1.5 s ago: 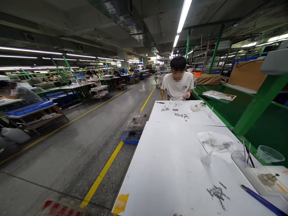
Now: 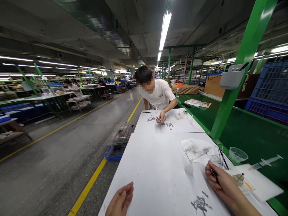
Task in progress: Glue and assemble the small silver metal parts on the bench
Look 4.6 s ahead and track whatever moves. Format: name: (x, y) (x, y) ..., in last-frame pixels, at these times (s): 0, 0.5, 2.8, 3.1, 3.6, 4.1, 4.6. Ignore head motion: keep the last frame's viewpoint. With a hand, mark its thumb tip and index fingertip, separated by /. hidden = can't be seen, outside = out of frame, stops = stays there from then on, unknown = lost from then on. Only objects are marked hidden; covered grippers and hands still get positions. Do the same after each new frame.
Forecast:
bunch of small silver metal parts: (201, 204) (201, 204) (210, 173) (211, 174) stops
left hand: (127, 187)/(128, 185) (137, 154)/(139, 156) unknown
right hand: (207, 159)/(207, 167) (204, 161)/(206, 175) (208, 163)/(204, 161) (208, 165)/(204, 161) stops

